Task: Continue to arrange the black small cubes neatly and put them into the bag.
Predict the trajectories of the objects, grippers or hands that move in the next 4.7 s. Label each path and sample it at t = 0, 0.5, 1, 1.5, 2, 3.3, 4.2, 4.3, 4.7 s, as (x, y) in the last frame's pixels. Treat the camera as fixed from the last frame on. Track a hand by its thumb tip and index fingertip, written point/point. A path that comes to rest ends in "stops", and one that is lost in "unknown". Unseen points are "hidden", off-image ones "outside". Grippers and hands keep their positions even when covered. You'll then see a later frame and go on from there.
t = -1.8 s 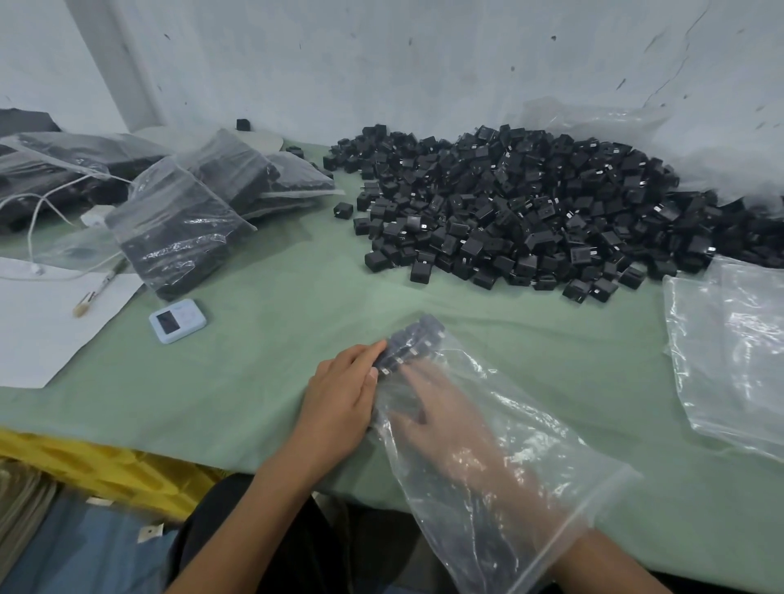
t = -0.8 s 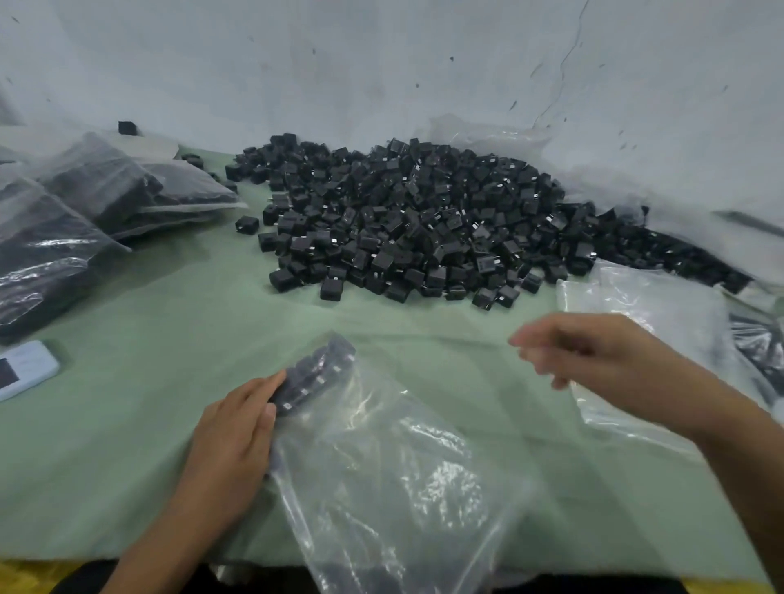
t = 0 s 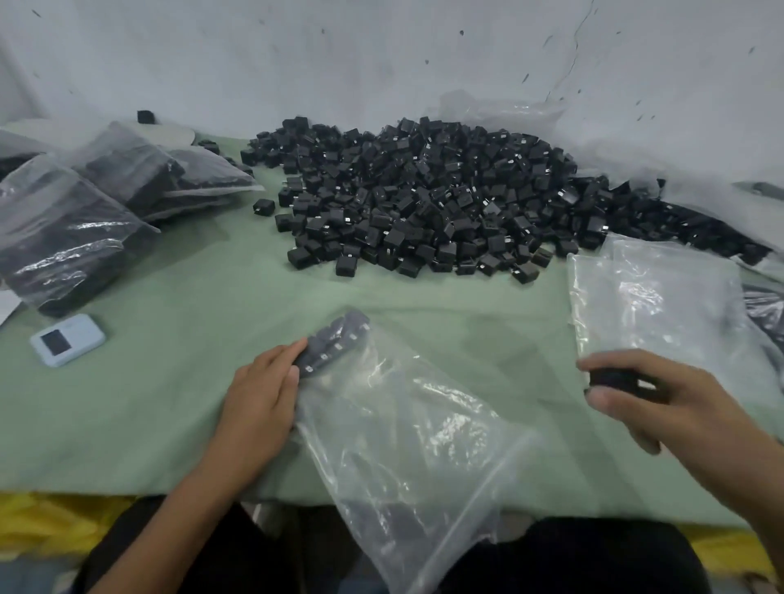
clear zip bag: (404, 441) (401, 444) (409, 448) (411, 452) (414, 452) (419, 447) (391, 392) (389, 387) (403, 408)
black charger cube: (614, 382) (426, 455) (319, 373) (327, 397) (318, 402) (324, 389) hidden hidden hidden
black charger cube: hidden hidden hidden hidden hidden hidden (425, 215) (414, 219) (439, 302)
left hand: (289, 367)/(302, 344) (291, 367)/(303, 339) (291, 366)/(302, 338) (289, 363)/(302, 340) (277, 367)/(280, 347) (300, 364)/(305, 332) (307, 361)/(307, 340) (305, 349)/(302, 350) (303, 357)/(306, 336)
right hand: (606, 407)/(584, 366) (425, 468)/(411, 438) (325, 396)/(311, 383) (306, 403)/(300, 367) (302, 414)/(298, 383) (326, 410)/(314, 368) (406, 212)/(425, 196) (395, 220)/(412, 209) (426, 311)/(436, 295)

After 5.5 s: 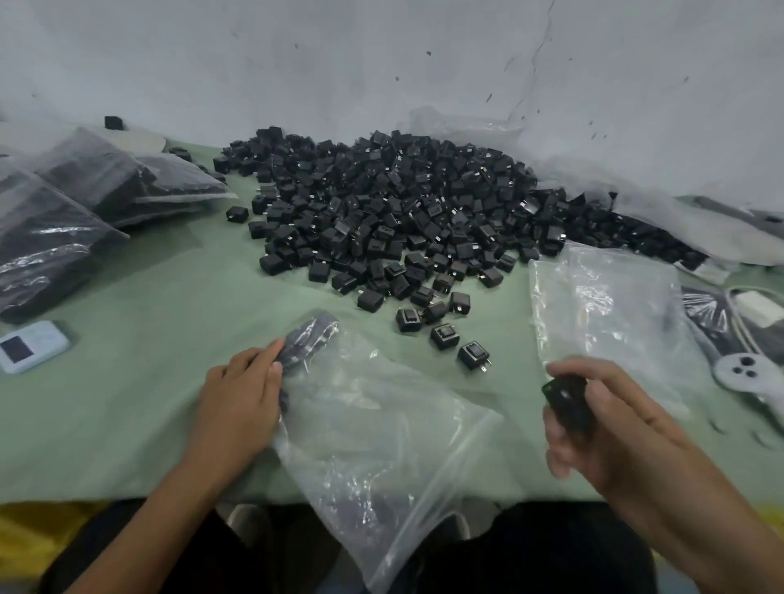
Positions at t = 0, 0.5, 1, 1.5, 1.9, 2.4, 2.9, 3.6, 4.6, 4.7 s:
clear zip bag: (377, 441) (371, 423) (368, 431) (377, 433) (382, 443) (384, 442) (384, 443) (379, 438) (370, 427) (367, 422)
black charger cube: (570, 402) (411, 464) (423, 435) (347, 407) (299, 380) (299, 387) (298, 395) hidden hidden hidden
black charger cube: (473, 355) (473, 355) (473, 355) (473, 355) (473, 355) (473, 355) (473, 355) (473, 355) (436, 493) (426, 457)
left hand: (270, 365)/(277, 341) (272, 365)/(277, 339) (273, 364)/(280, 336) (272, 364)/(279, 336) (271, 362)/(278, 335) (261, 361)/(266, 341) (252, 364)/(258, 345) (279, 363)/(268, 331) (279, 363)/(273, 334) (280, 363)/(274, 334)
right hand: (598, 405)/(541, 376) (400, 472)/(375, 482) (435, 442)/(408, 417) (347, 403)/(325, 399) (284, 387)/(282, 370) (298, 390)/(291, 364) (276, 413)/(278, 372) (496, 439)/(480, 440) (418, 513)/(406, 482) (403, 467)/(402, 447)

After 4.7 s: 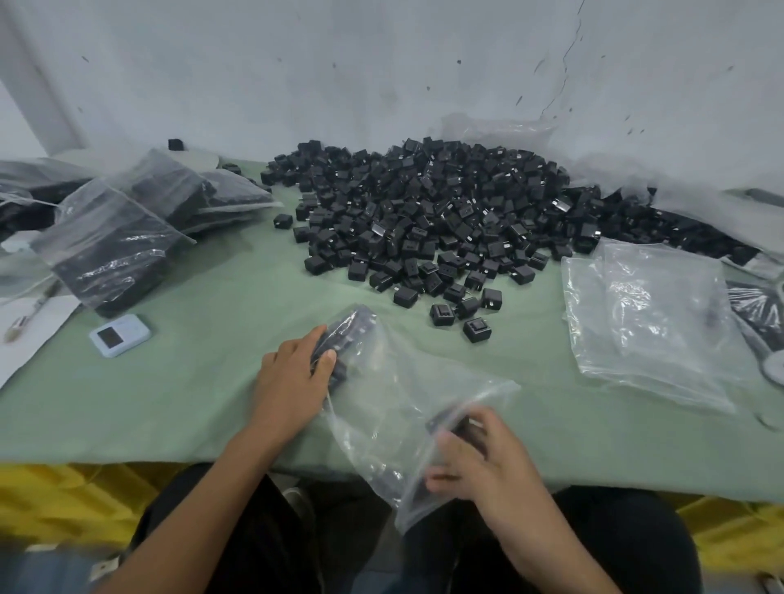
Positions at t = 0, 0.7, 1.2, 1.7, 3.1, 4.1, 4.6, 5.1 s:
clear zip bag: (404, 407) (412, 415) (421, 421) (424, 421) (419, 419) stops
black charger cube: (461, 432) (354, 353) (353, 355) (354, 355) hidden hidden hidden hidden
black charger cube: (477, 329) (477, 329) (477, 329) (477, 329) (477, 329) (572, 490) (484, 483) (413, 383)
left hand: (326, 350)/(320, 326) (326, 350)/(319, 322) (326, 350)/(322, 322) (326, 348)/(323, 322) (337, 339)/(322, 327) stops
right hand: (439, 440)/(438, 423) (368, 354)/(358, 342) (354, 362)/(343, 351) (353, 360)/(342, 352) (529, 484)/(532, 502) (571, 525)/(546, 484) (482, 491)/(461, 452) (408, 390)/(396, 378)

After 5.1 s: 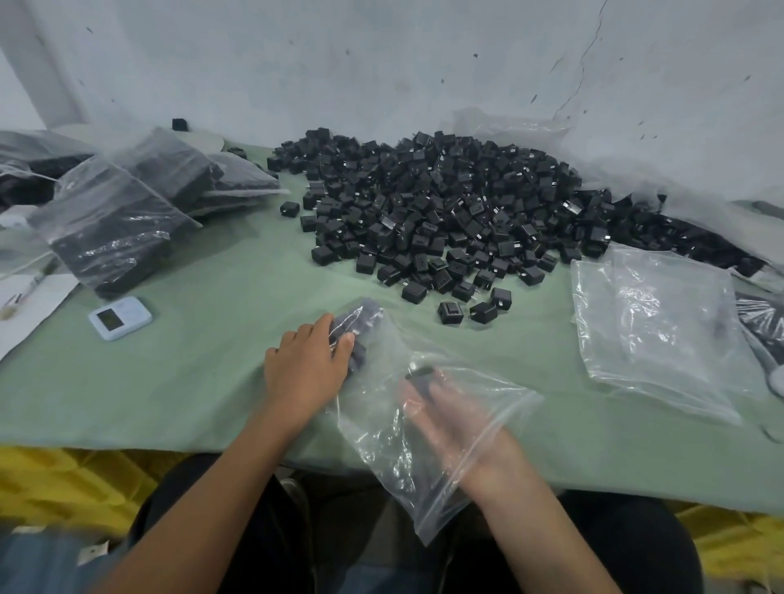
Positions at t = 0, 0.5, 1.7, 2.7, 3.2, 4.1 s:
row of black charger cubes: (354, 329) (354, 328) (348, 334) (332, 351) (332, 348) (327, 353)
black charger cube: (424, 381) (372, 347) (370, 340) hidden hidden hidden
left hand: (345, 333)/(331, 322) (344, 333)/(331, 321) (359, 372)/(336, 339) (305, 382)/(279, 348) (328, 390)/(290, 334) (424, 500)/(429, 530)
right hand: (418, 389)/(406, 376) (371, 356)/(368, 342) (369, 357)/(364, 325) (357, 359)/(352, 345) (334, 376)/(368, 317) (315, 397)/(369, 315)

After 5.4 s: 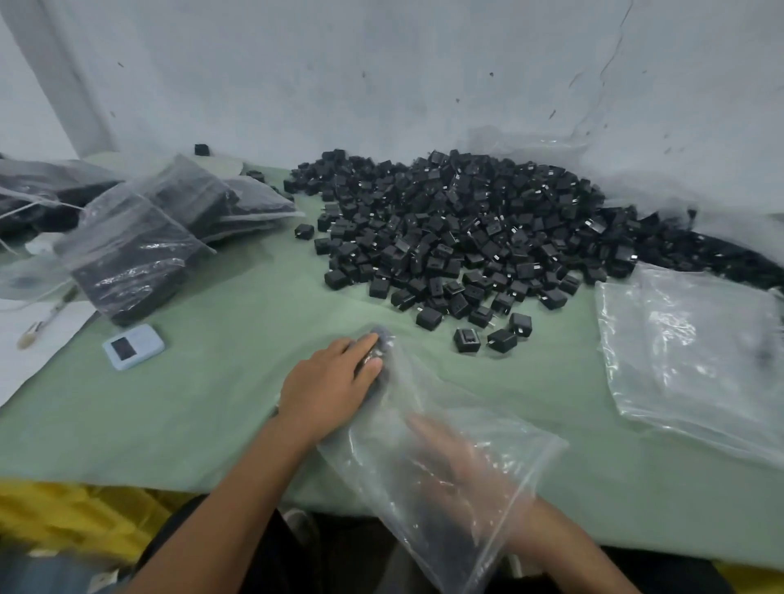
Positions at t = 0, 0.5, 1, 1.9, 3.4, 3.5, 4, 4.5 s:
black charger cube: (467, 340) (465, 336) (673, 526) (405, 368) (396, 374) (396, 372) hidden hidden
right hand: (439, 507)/(421, 448) (449, 344)/(448, 318) (675, 490)/(622, 459) (400, 360)/(386, 363) (403, 358)/(398, 361) (404, 360)/(393, 365) (437, 451)/(418, 412) (515, 355)/(482, 331)

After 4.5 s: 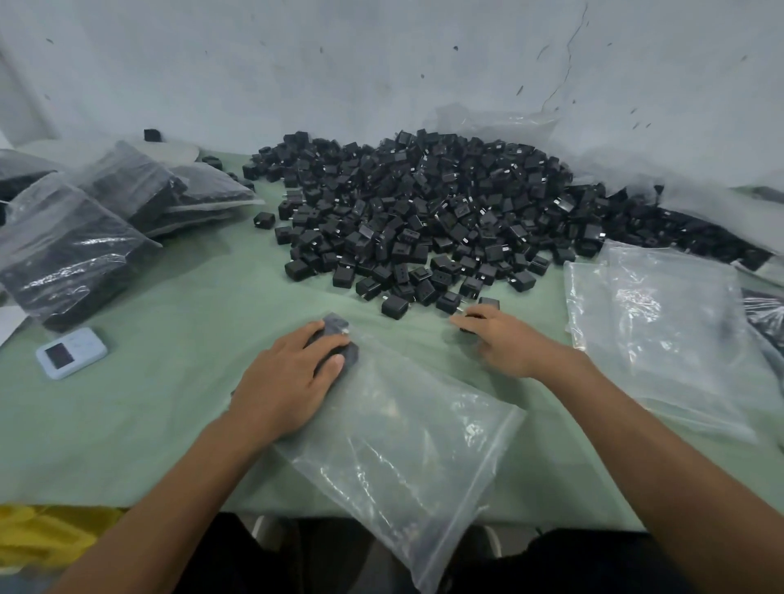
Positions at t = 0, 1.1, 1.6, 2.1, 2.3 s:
clear zip bag: (398, 441) (386, 453) (383, 447) (388, 438) (389, 440)
black charger cube: (470, 325) (384, 403) (374, 363) (373, 358) (373, 357)
right hand: (482, 340)/(449, 317) (390, 414)/(384, 407) (370, 358)/(366, 356) (368, 359)/(374, 348) (372, 357)/(378, 345)

